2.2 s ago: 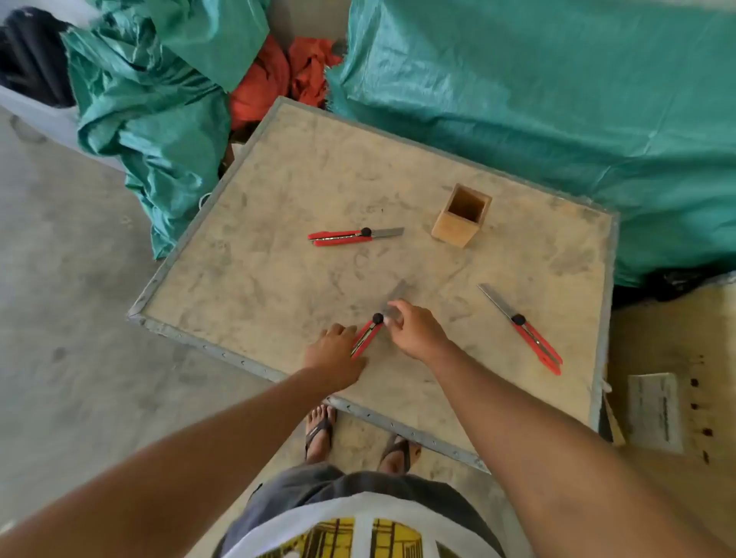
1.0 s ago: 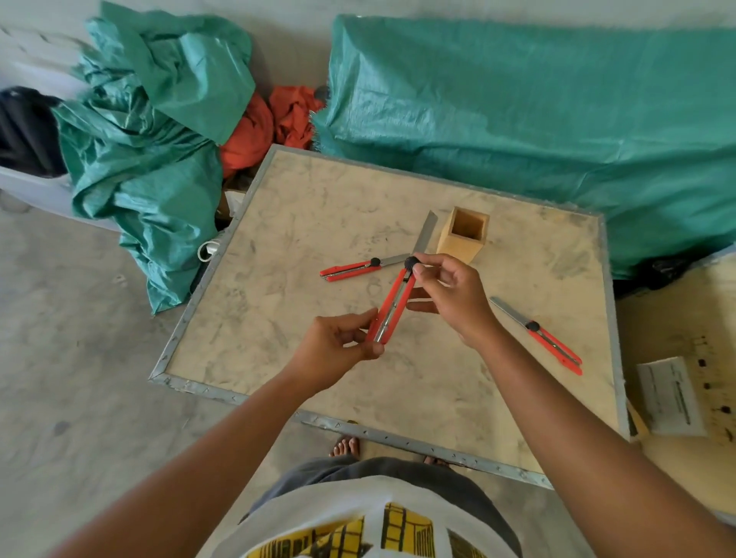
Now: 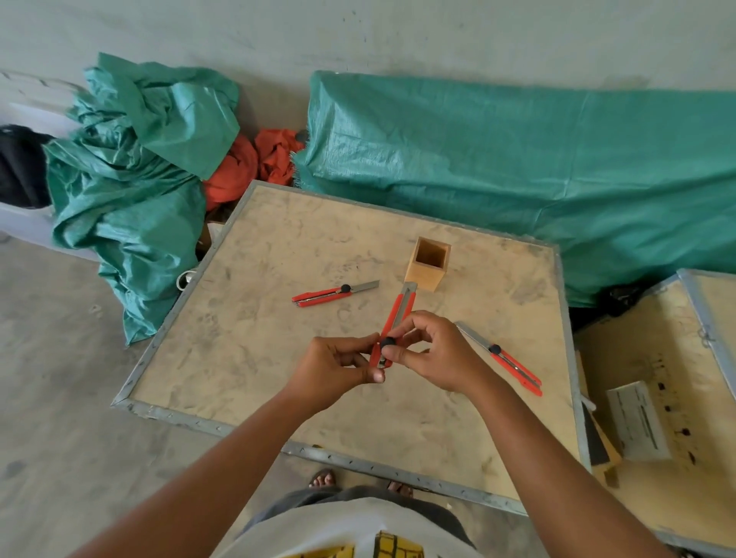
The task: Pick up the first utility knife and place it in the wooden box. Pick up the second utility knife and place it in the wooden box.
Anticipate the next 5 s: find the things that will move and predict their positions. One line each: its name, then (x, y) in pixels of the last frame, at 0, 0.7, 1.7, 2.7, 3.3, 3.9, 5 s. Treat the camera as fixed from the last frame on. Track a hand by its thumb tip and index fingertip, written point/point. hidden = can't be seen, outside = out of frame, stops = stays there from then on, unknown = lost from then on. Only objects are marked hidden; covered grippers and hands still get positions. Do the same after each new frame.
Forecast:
red utility knife: (393, 322) (432, 312) (452, 229) (443, 245) stops
red utility knife: (332, 293) (332, 293) (332, 293) (332, 293) (332, 292) (338, 288) (456, 246)
left hand: (382, 378)/(378, 340) (429, 369)/(420, 330) (430, 259)/(422, 236) (368, 269)/(359, 255) (314, 302)/(309, 284) (330, 310)/(322, 294) (442, 298)/(445, 263)
right hand: (384, 348)/(388, 337) (425, 335)/(434, 330) (457, 236)/(451, 224) (409, 261)/(404, 251) (342, 294)/(348, 285) (352, 275)/(353, 268) (456, 273)/(447, 257)

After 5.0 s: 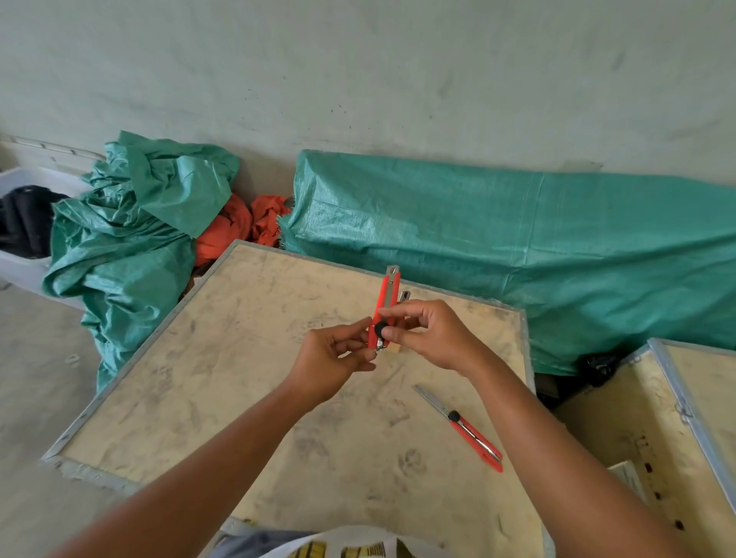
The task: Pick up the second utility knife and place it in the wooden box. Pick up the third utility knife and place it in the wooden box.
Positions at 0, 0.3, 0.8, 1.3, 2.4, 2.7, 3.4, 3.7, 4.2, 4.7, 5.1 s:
red utility knife: (385, 306) (392, 308) (391, 314) (397, 322) (385, 310) stops
red utility knife: (467, 431) (467, 431) (467, 431) (467, 431) (467, 431) (467, 431) (464, 431) (466, 437) (456, 440) (418, 343) (397, 343)
left hand: (370, 357)/(374, 322) (377, 359)/(381, 321) (378, 367)/(382, 329) (376, 367)/(382, 333) (387, 330)/(383, 311) (385, 327)/(378, 304) (437, 385)/(438, 375) (439, 401)/(440, 397) (434, 395)/(437, 389) (396, 372)/(391, 341) (377, 399)/(381, 360)
right hand: (383, 333)/(377, 316) (385, 335)/(385, 323) (385, 341)/(386, 329) (404, 329)/(402, 311) (397, 311)/(388, 299) (408, 306)/(399, 294) (463, 417)/(456, 405) (462, 425)/(452, 412) (451, 421)/(445, 408) (422, 332)/(424, 316) (408, 330)/(407, 316)

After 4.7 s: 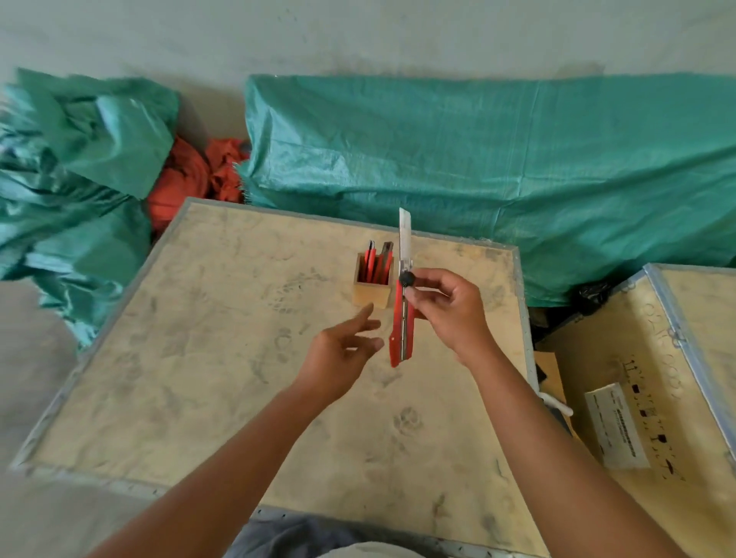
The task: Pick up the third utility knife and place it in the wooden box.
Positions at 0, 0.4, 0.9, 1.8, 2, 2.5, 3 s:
red utility knife: (404, 306) (381, 309) (378, 308) (383, 305) (384, 307) (398, 297) (395, 239)
left hand: (381, 343)/(372, 307) (362, 375)/(363, 332) (363, 371)/(365, 331) (370, 370)/(369, 327) (371, 371)/(371, 329) (370, 348)/(374, 310) (367, 282)/(355, 248)
right hand: (408, 294)/(409, 275) (391, 295)/(389, 278) (379, 344)/(375, 330) (377, 345)/(380, 324) (374, 342)/(385, 335) (401, 302)/(399, 292) (397, 244)/(396, 237)

